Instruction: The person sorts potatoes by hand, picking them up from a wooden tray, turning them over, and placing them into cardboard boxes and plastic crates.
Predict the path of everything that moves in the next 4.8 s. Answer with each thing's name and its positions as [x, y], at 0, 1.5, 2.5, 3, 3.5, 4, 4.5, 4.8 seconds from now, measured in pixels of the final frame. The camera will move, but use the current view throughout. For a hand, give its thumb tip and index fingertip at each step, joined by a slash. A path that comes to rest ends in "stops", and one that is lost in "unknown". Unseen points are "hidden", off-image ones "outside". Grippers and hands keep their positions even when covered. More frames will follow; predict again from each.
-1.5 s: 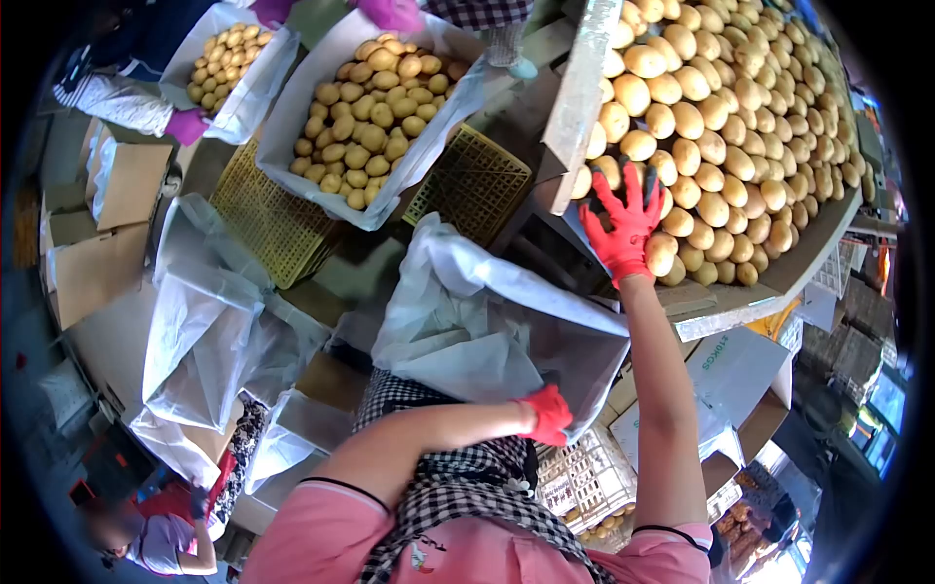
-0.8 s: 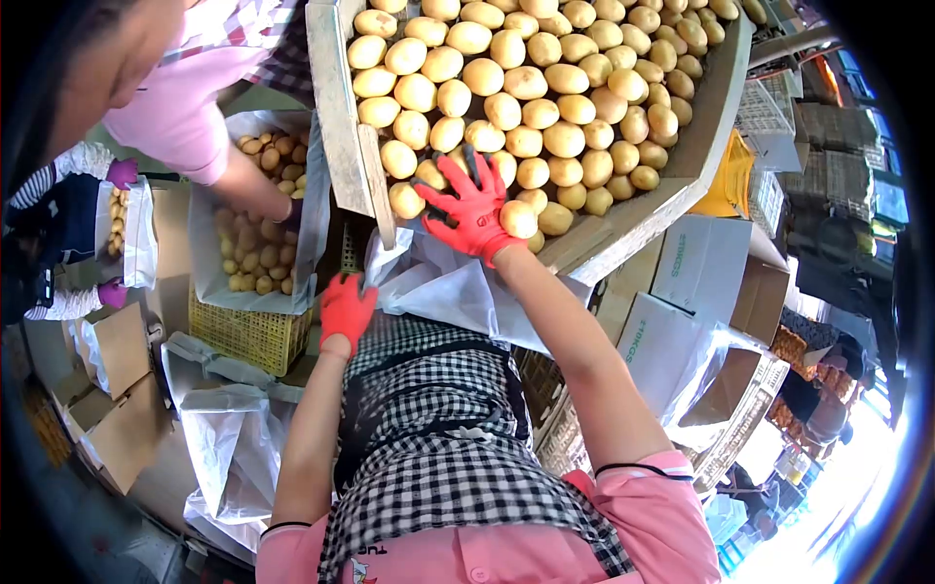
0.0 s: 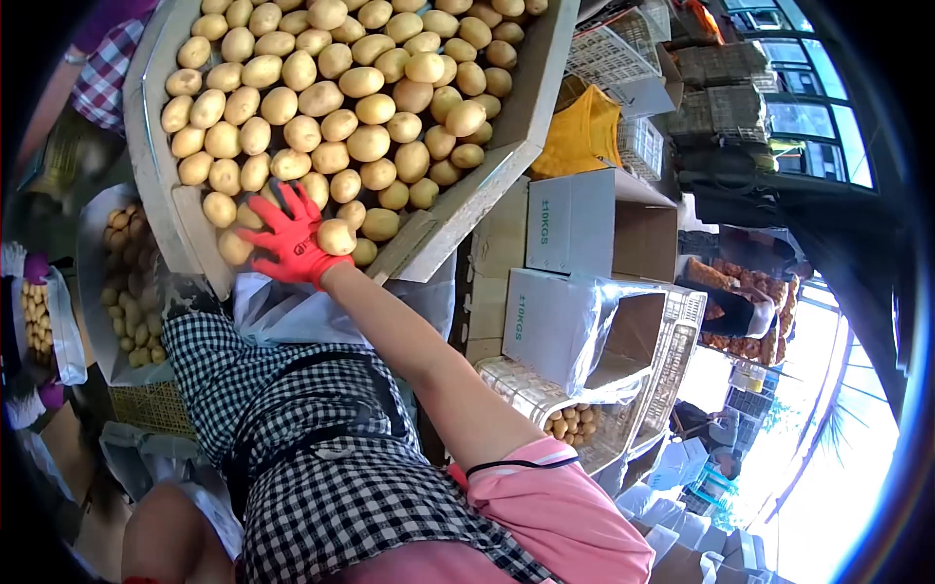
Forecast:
yellow potato: hidden [295, 184] [295, 184] [273, 213] [319, 218] hidden hidden hidden
left hand: [289, 565]/[311, 542] [79, 299]/[69, 274] [219, 329]/[249, 325] [227, 253]/[282, 237] [228, 249]/[283, 229] [254, 271]/[274, 251] [232, 254]/[268, 237] [230, 243]/[278, 224]
right hand: [257, 263]/[240, 230] [259, 275]/[242, 245] [264, 277]/[252, 234] [277, 228]/[271, 195] [315, 235]/[333, 192] [286, 249]/[305, 203] [299, 259]/[287, 215] [259, 243]/[275, 193]

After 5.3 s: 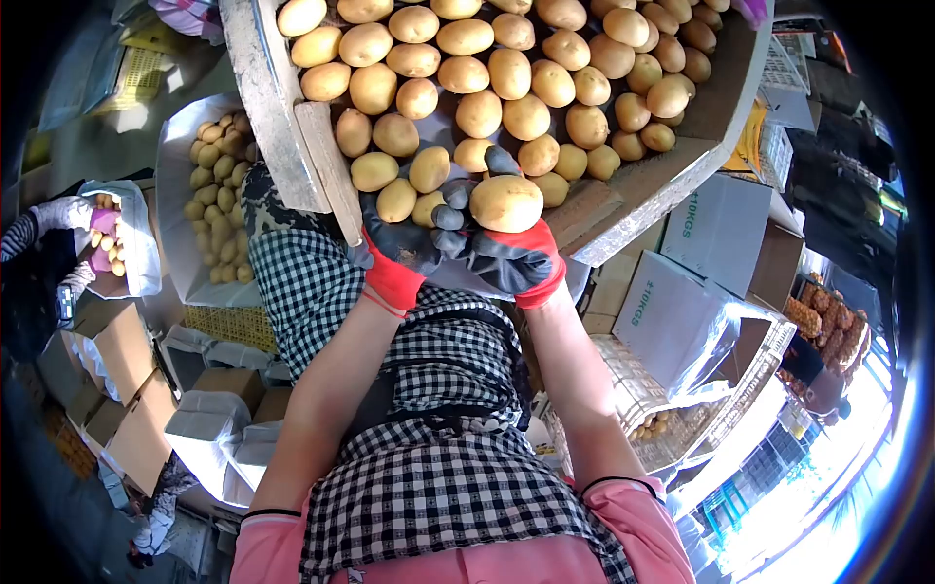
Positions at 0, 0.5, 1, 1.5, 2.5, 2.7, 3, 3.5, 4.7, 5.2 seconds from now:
yellow potato: [505, 203] [711, 325] hidden hidden hidden hidden hidden hidden hidden hidden
left hand: [379, 168]/[442, 159] [377, 175]/[437, 169] [386, 210]/[411, 193] [396, 206]/[405, 193] [402, 207]/[420, 190] [383, 198]/[408, 182] [377, 192]/[402, 180] [385, 184]/[428, 166] [383, 174]/[441, 158] [395, 182]/[444, 172]
right hand: [484, 234]/[469, 174] [671, 285]/[716, 247] [411, 243]/[430, 188] [436, 193]/[492, 153] [452, 197]/[505, 135] [431, 206]/[474, 148] [486, 143]/[556, 123] [356, 132]/[344, 115] [731, 262]/[741, 269] [702, 233]/[745, 236]

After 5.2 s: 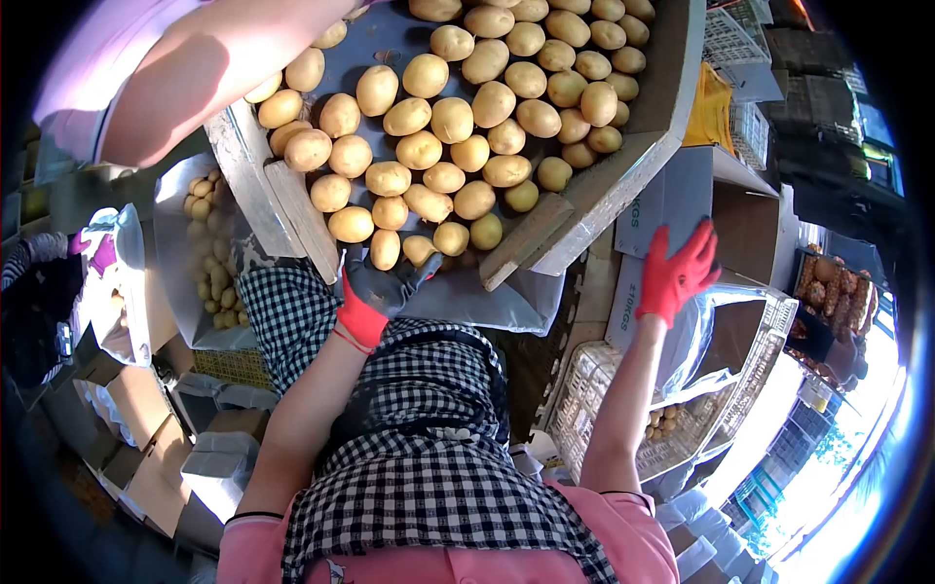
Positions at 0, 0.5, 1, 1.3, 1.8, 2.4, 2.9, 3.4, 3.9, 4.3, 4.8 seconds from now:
yellow potato: hidden hidden hidden hidden hidden [433, 173] [433, 173] [702, 307] hidden hidden hidden
yellow potato: hidden hidden hidden hidden hidden hidden hidden [446, 192] [437, 190] [711, 235] hidden
yellow potato: hidden hidden hidden hidden hidden hidden hidden hidden hidden [392, 152] [357, 107]
left hand: [358, 222]/[403, 207] [367, 238]/[385, 225] [346, 229]/[371, 211] [348, 231]/[368, 214] [333, 229]/[389, 223] [358, 234]/[388, 225] [335, 224]/[380, 205] [332, 222]/[410, 204] [344, 231]/[384, 226] [335, 220]/[400, 214] [338, 214]/[402, 201]
right hand: [664, 224]/[708, 218] [388, 248]/[432, 200] [399, 232]/[439, 184] [393, 254]/[415, 205] [359, 181]/[341, 148] [410, 256]/[429, 206] [398, 234]/[415, 179] [687, 306]/[721, 291] [414, 227]/[413, 182] [663, 236]/[702, 224] [334, 142]/[317, 102]

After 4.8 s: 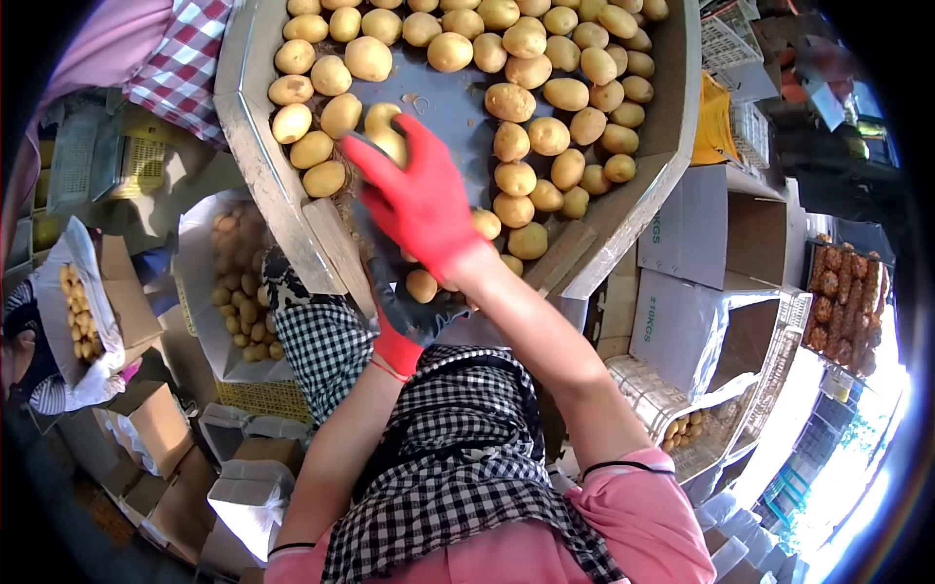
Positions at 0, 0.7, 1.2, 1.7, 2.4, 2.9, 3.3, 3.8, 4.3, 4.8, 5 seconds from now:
yellow potato: [386, 146] [651, 275] hidden hidden hidden hidden hidden hidden hidden hidden hidden
yellow potato: [508, 102] [508, 102] [489, 131] [694, 260] hidden hidden hidden hidden hidden hidden hidden
yellow potato: hidden hidden hidden [455, 212] [450, 228] [757, 399] [804, 405] [709, 335] hidden hidden hidden
left hand: [375, 251]/[435, 235] [399, 239]/[443, 228] [408, 234]/[452, 224] [391, 243]/[435, 229] [398, 256]/[413, 237] [398, 245]/[433, 235] [390, 250]/[423, 236] [399, 244]/[442, 234] [410, 278]/[427, 259] [375, 254]/[436, 239] [372, 253]/[432, 237]
right hand: [374, 183]/[359, 146] [633, 263]/[665, 242] [449, 153]/[456, 125] [675, 259]/[708, 233] [451, 249]/[444, 215] [723, 388]/[776, 414] [803, 395]/[825, 411] [678, 331]/[737, 334] [441, 252]/[469, 207] [495, 167]/[509, 143] [484, 222]/[489, 194]

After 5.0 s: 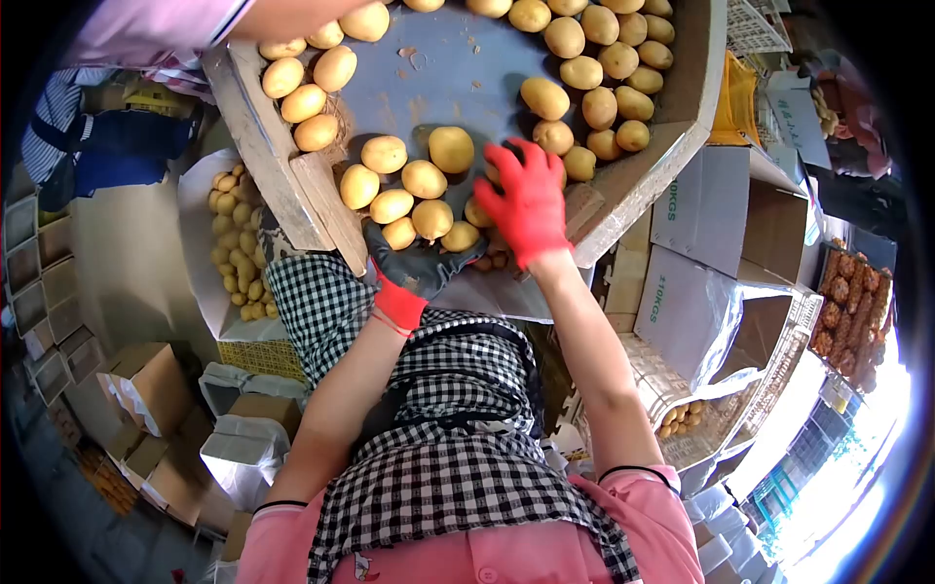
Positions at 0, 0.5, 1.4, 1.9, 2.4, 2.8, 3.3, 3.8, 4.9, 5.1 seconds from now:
yellow potato: hidden [436, 225] [621, 222] hidden hidden hidden hidden hidden hidden hidden
yellow potato: hidden hidden [461, 156] [573, 227] hidden hidden hidden hidden hidden hidden
yellow potato: hidden hidden hidden hidden [462, 169] [672, 219] hidden hidden hidden hidden
yellow potato: hidden hidden hidden hidden hidden [506, 135] [684, 165] hidden hidden hidden
left hand: [365, 208]/[431, 193] [372, 212]/[423, 188] [379, 203]/[434, 187] [381, 203]/[439, 192] [392, 227]/[412, 215] [387, 208]/[446, 192] [388, 200]/[446, 190] [375, 231]/[406, 216] [370, 219]/[432, 201] [394, 225]/[427, 212]
right hand: [485, 180]/[491, 149] [425, 238]/[420, 202] [597, 206]/[638, 174] [560, 243]/[589, 197] [438, 224]/[462, 176] [627, 228]/[678, 209] [647, 177]/[691, 142] [442, 213]/[488, 167] [617, 169]/[647, 136] [423, 150]/[400, 123]

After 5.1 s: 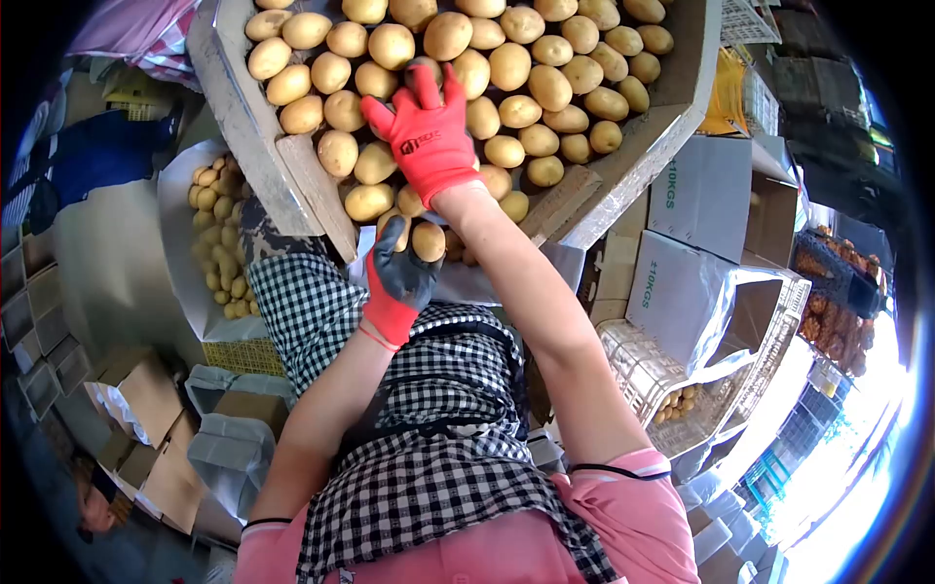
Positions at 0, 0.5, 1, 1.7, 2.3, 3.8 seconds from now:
yellow potato: hidden [541, 97] [558, 134] hidden hidden hidden
left hand: [377, 213]/[411, 199] [382, 227]/[400, 211] [452, 235]/[414, 178] [379, 220]/[390, 198] [347, 205]/[383, 192] [345, 195]/[413, 180]
right hand: [407, 133]/[383, 105] [556, 106]/[592, 72] [534, 158]/[588, 109] [403, 236]/[445, 172] [422, 188]/[476, 137] [766, 293]/[797, 325]

